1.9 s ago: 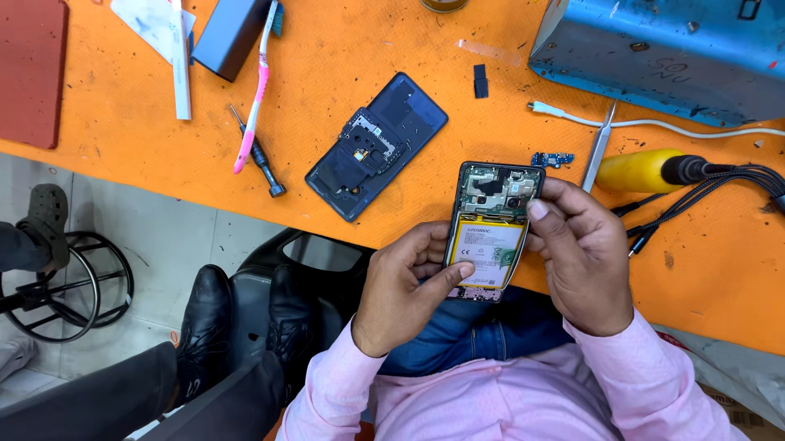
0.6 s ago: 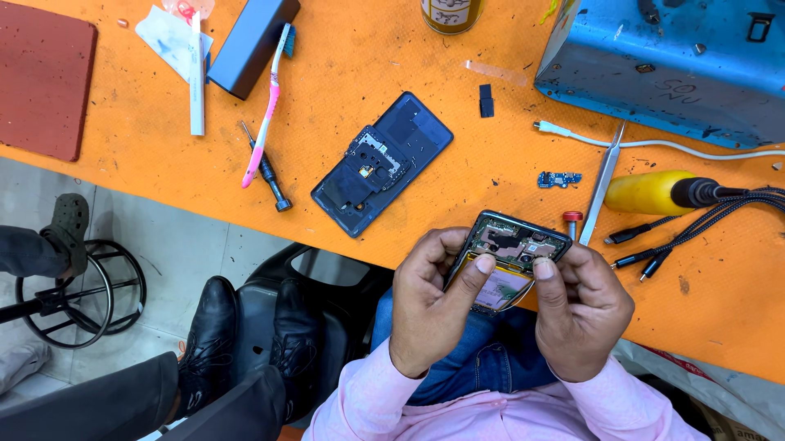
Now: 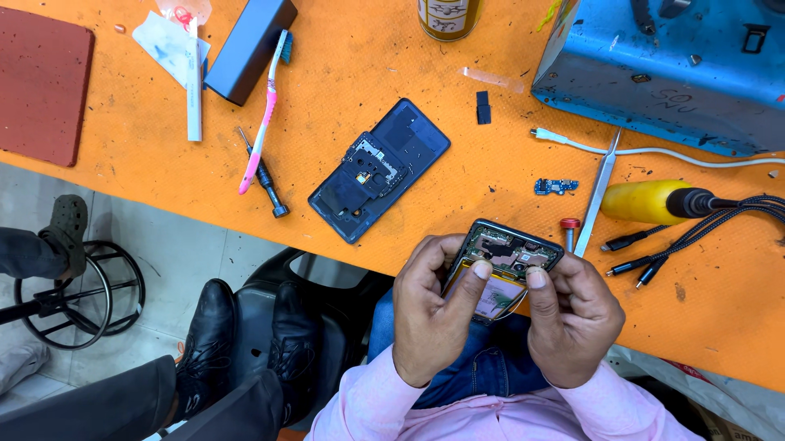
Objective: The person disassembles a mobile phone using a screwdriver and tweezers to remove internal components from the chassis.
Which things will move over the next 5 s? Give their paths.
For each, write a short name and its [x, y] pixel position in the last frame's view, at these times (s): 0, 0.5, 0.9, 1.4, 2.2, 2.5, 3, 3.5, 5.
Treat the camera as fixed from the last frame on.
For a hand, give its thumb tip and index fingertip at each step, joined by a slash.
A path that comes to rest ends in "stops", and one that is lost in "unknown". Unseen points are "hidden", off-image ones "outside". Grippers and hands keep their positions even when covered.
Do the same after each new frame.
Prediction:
opened phone chassis with battery: [500, 267] [496, 264] [495, 266] [494, 265] [491, 265] [490, 266] [490, 267] [491, 266] [491, 283]
left hand: [486, 264]/[484, 252] [499, 280]/[481, 244] [500, 273]/[478, 248] [498, 269]/[472, 251] [494, 268]/[477, 249] [495, 276]/[478, 248] [497, 273]/[477, 248] [494, 270]/[474, 247] [496, 281]/[481, 258]
right hand: [535, 273]/[534, 258] [531, 267]/[531, 246] [539, 281]/[539, 246] [514, 283]/[532, 247] [510, 270]/[523, 248] [508, 285]/[524, 246] [506, 285]/[520, 247] [507, 283]/[519, 245] [514, 279]/[519, 259]

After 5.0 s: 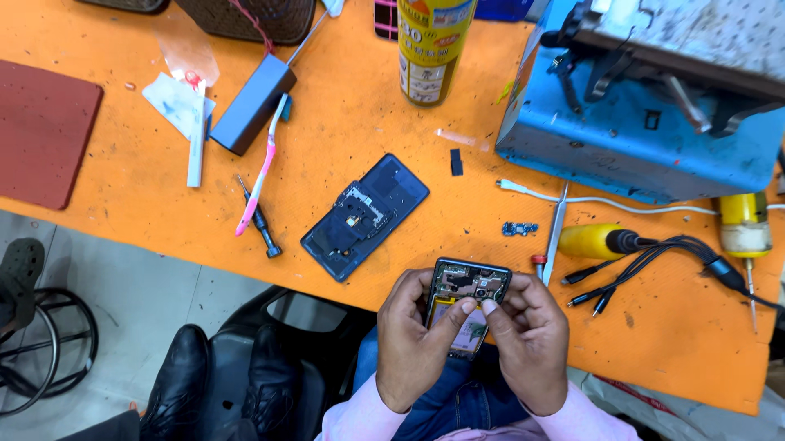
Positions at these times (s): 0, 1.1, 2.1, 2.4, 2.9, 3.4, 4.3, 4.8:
opened phone chassis with battery: [466, 304] [451, 268] [460, 275] [460, 274] [449, 268] stops
metal tweezers: [556, 233] [556, 233] [560, 228] [554, 232] [540, 239] [500, 342] [436, 375] [437, 369]
yellow squeeze bottle with black nozzle: [596, 241] [596, 241] [596, 241] [596, 241] [596, 241] [596, 241] [625, 212] [626, 212]
red-capped silver screwdriver: [540, 269] [540, 269] [540, 269] [540, 269] [540, 269] [540, 269] [540, 269] [539, 290]
left hand: [471, 303]/[457, 283] [430, 314]/[421, 248] [429, 316]/[464, 259] [424, 307]/[465, 257] [447, 328]/[464, 258] [484, 316]/[503, 291] [478, 351]/[472, 335] [485, 343]/[469, 327]
right hand: [488, 304]/[491, 286] [546, 325]/[562, 279] [546, 281]/[555, 255] [548, 281]/[562, 258] [552, 278]/[569, 262] [518, 380]/[548, 352] [607, 233]/[654, 204] [545, 313]/[556, 297]

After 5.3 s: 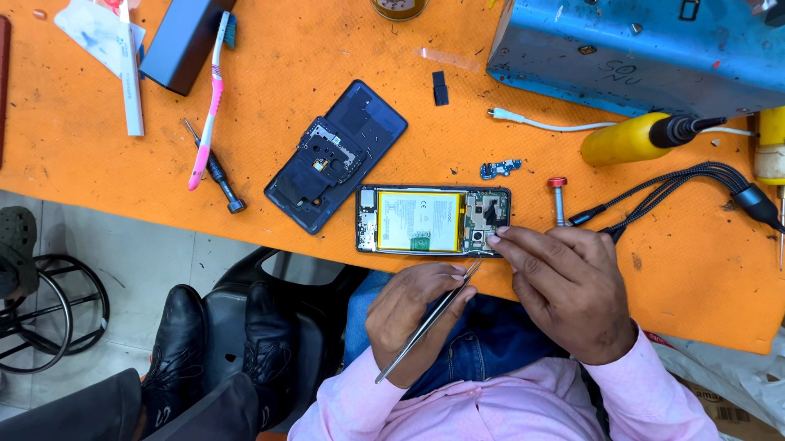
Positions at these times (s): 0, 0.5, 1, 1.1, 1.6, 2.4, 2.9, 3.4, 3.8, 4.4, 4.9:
metal tweezers: [427, 323] [427, 323] [426, 326] [426, 326] [428, 327] [424, 320] [423, 318] [417, 312] stops
left hand: [471, 290]/[455, 279] [473, 287]/[457, 276] [468, 287]/[465, 280] [469, 288]/[465, 279] [472, 292]/[469, 281] [470, 289]/[445, 282] [466, 287]/[442, 282] [459, 288]/[439, 279] stops
right hand: [518, 268]/[496, 239] [513, 266]/[495, 242] [508, 261]/[503, 247] [506, 262]/[505, 249] [497, 260]/[498, 246] stops

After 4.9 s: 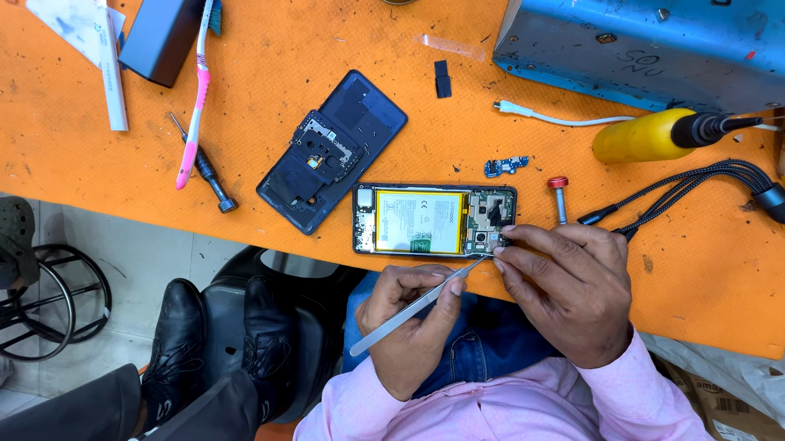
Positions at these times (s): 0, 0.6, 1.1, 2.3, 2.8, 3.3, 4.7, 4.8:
right hand: [502, 263]/[502, 249] [503, 263]/[503, 249] [503, 262]/[513, 254] [504, 268]/[503, 254] [502, 266]/[501, 254] [503, 267]/[501, 252] [500, 270]/[512, 248] [499, 275]/[519, 231]

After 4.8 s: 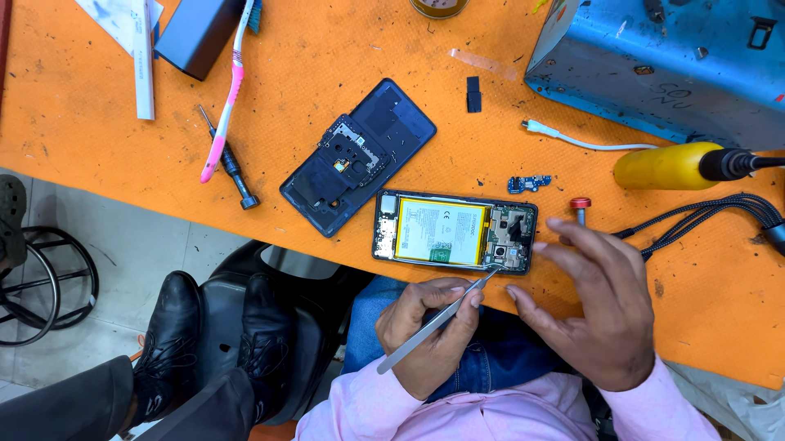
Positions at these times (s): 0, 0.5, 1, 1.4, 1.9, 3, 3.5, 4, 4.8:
right hand: [519, 288]/[545, 247] [509, 285]/[537, 207] [514, 292]/[535, 262] [536, 298]/[525, 273] [534, 300]/[519, 274] [534, 295]/[514, 271] stops

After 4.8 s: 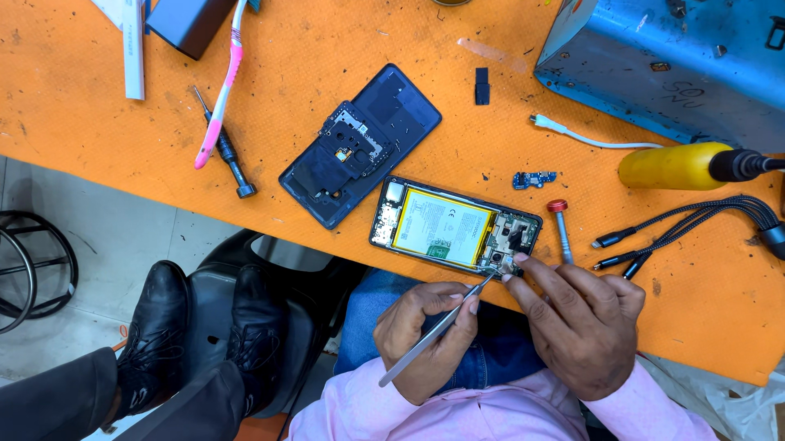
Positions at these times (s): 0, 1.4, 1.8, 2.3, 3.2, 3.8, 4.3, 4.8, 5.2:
metal tweezers: [433, 333] [443, 362] [459, 368] [465, 372] [466, 371] [467, 364] [456, 363] [462, 362] [465, 368]
left hand: [474, 300]/[451, 300] [500, 314]/[484, 309] [512, 308]/[497, 308] [515, 305]/[501, 306] [514, 305]/[499, 305] [526, 330]/[510, 315] [511, 304]/[497, 299] [510, 304]/[499, 297] [510, 303]/[500, 306]
right hand: [533, 297]/[512, 274] [537, 309]/[520, 287] [537, 306]/[520, 283] [534, 303]/[519, 281] [534, 303]/[521, 281] [524, 307]/[531, 290] [534, 296]/[544, 288] [528, 296]/[529, 268] [530, 298]/[526, 270]

